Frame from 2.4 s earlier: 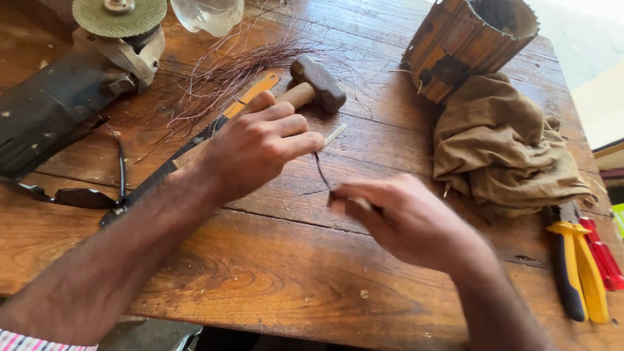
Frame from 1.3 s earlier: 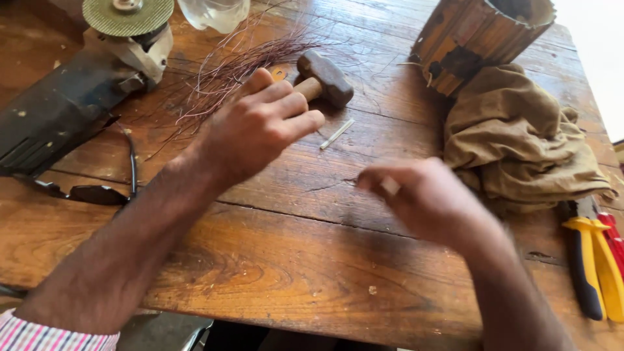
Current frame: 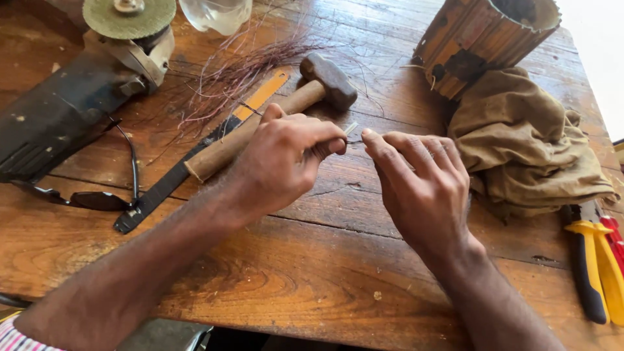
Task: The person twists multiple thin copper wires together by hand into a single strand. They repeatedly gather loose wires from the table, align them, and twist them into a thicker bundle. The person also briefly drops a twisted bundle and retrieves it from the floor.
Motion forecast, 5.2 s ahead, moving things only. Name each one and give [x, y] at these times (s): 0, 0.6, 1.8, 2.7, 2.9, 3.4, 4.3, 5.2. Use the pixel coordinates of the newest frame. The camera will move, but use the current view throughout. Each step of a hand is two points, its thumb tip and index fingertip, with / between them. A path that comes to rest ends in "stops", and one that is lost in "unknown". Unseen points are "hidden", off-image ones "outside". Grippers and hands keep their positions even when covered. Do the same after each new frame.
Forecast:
twisted copper wire bundle: [353, 142] [342, 138] [325, 115] [328, 116] [325, 117] [323, 113] [325, 118] [363, 89]
left hand: [330, 149]/[343, 145] [329, 130]/[329, 127] [288, 95]/[300, 92] [290, 101]/[301, 98] [294, 102]/[303, 100] [290, 97]/[298, 93] [292, 103]/[302, 101] [344, 122]/[333, 107]
right hand: [373, 151]/[368, 134] [369, 166]/[366, 162] [383, 142]/[392, 131] [391, 147]/[382, 148] [392, 141]/[383, 133] [393, 140]/[378, 148] [382, 144]/[388, 137] [393, 145]/[396, 136]

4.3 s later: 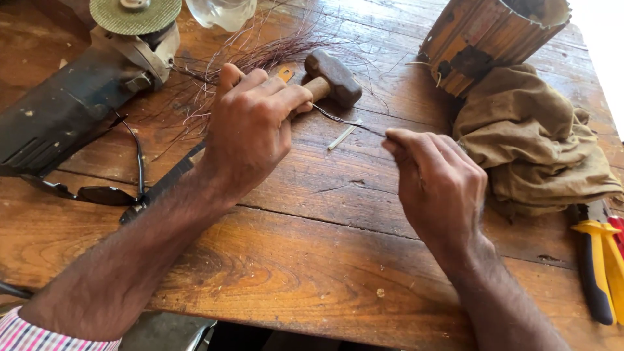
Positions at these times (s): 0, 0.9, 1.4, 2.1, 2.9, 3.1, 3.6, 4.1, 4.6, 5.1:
twisted copper wire bundle: [330, 115] [369, 86] [308, 91] [291, 109] [346, 63] [342, 64] [337, 67] [334, 64] [325, 67] [326, 67]
left hand: [297, 99]/[307, 97] [349, 119]/[338, 103] [315, 98]/[337, 109] [269, 56]/[287, 69] [244, 72]/[246, 71] [242, 77]/[247, 73] [232, 46]/[229, 32] [232, 39]/[234, 31] [232, 44]/[242, 28] [213, 22]/[226, 6]
right hand: [386, 141]/[393, 134] [398, 142]/[401, 133] [357, 171]/[353, 156] [343, 180]/[339, 170] [372, 154]/[368, 144] [370, 156]/[367, 145] stops

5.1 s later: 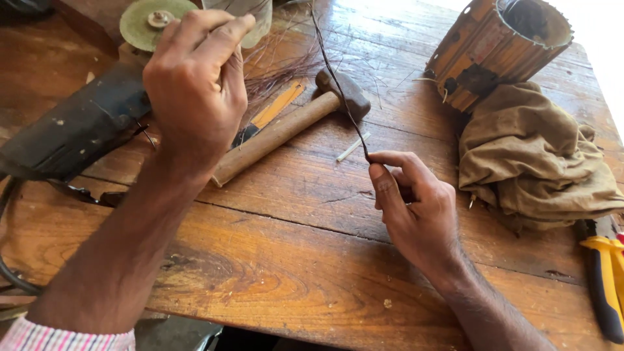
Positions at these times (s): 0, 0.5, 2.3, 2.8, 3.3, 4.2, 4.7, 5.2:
twisted copper wire bundle: [336, 83] [340, 84] hidden hidden [392, 138] [372, 99] [381, 89] [388, 148]
left hand: [233, 40]/[246, 26] [243, 72]/[244, 35] unknown
right hand: [375, 170]/[372, 156] [375, 171]/[373, 157] [375, 161]/[393, 140] [373, 168]/[389, 143] [379, 155]/[395, 128] [386, 158]/[395, 131] [394, 153]/[395, 129] [392, 160]/[379, 143]

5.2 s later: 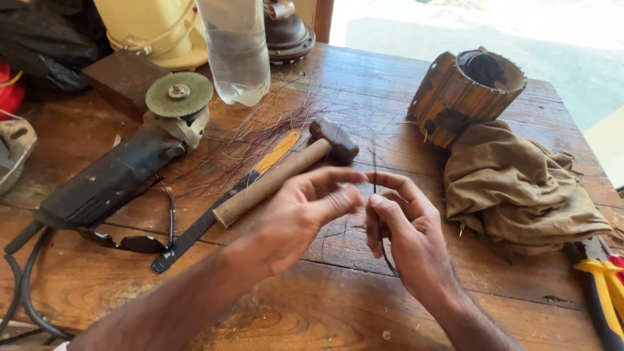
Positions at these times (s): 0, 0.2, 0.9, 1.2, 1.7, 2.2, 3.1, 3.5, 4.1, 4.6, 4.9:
twisted copper wire bundle: [374, 185] [363, 181] [401, 191] [379, 179] [376, 184] [361, 200] [353, 200] [352, 203] [385, 172] [351, 191] [352, 194]
few loose copper wire strands: [346, 219] [346, 237] [341, 196] [372, 209] [378, 219] [362, 217] [351, 203] [349, 204] [373, 199] [349, 197] [337, 208]
left hand: [355, 196]/[365, 182] [360, 200]/[368, 187] [338, 179]/[355, 164] [363, 208]/[368, 202] [379, 245]/[377, 245] [326, 159]/[335, 143] [334, 170]/[339, 150] [331, 171]/[339, 169] [315, 153]/[319, 155] [298, 139]/[299, 139] [302, 141]/[310, 140]
right hand: [378, 196]/[367, 181] [378, 196]/[361, 180] [405, 196]/[388, 177] [386, 192]/[364, 191] [382, 196]/[365, 200] [369, 207]/[354, 218] [365, 209]/[347, 225] [366, 206]/[346, 226] [394, 185]/[379, 187] [365, 209]/[363, 205] [367, 210]/[368, 199]

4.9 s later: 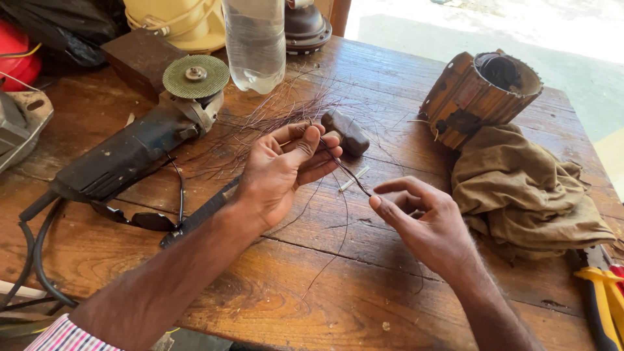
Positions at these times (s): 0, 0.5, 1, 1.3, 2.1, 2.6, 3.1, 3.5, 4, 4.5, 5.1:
twisted copper wire bundle: [361, 187] [360, 184] [355, 200] [351, 190] [370, 187] [383, 184] [397, 170] [364, 171] [333, 176] [370, 182] [389, 163]
left hand: [316, 131]/[323, 131] [312, 138]/[318, 138] [318, 140]/[320, 142] [308, 136]/[315, 130] [296, 122]/[300, 133] [312, 131]/[346, 150] [342, 163]/[350, 161] [323, 154]/[331, 154] [325, 146]/[318, 143] [329, 165]/[339, 171] [314, 176]/[337, 177]
right hand: [374, 204]/[375, 194] [347, 221]/[369, 175] [362, 218]/[349, 213] [370, 211]/[367, 193] [387, 206]/[376, 207] [426, 172]/[427, 175] [427, 172]/[426, 175] [402, 184]/[402, 186] [380, 237]/[368, 237] [418, 189]/[413, 186] [434, 172]/[437, 171]

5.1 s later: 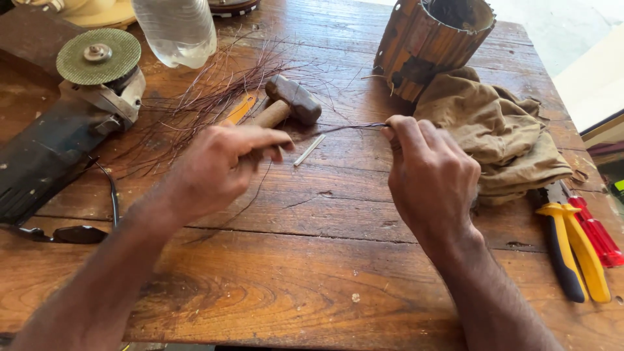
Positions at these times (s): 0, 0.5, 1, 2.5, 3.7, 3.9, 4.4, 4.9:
twisted copper wire bundle: [341, 128] [326, 128] [271, 118] [258, 127] [245, 126] [252, 120] [250, 123] [249, 126]
left hand: [263, 154]/[288, 151] [270, 129]/[273, 129] [248, 101]/[254, 115] [292, 140]/[307, 156] [283, 140]/[296, 155] [282, 137]/[298, 152] [275, 137]/[288, 145] [277, 138]/[295, 142]
right hand: [389, 130]/[393, 129] [387, 136]/[383, 140] [390, 168]/[374, 183] [330, 171]/[331, 166] [313, 181]/[319, 173] [320, 175]/[320, 180] [338, 162]/[342, 160] [320, 174]/[331, 158]

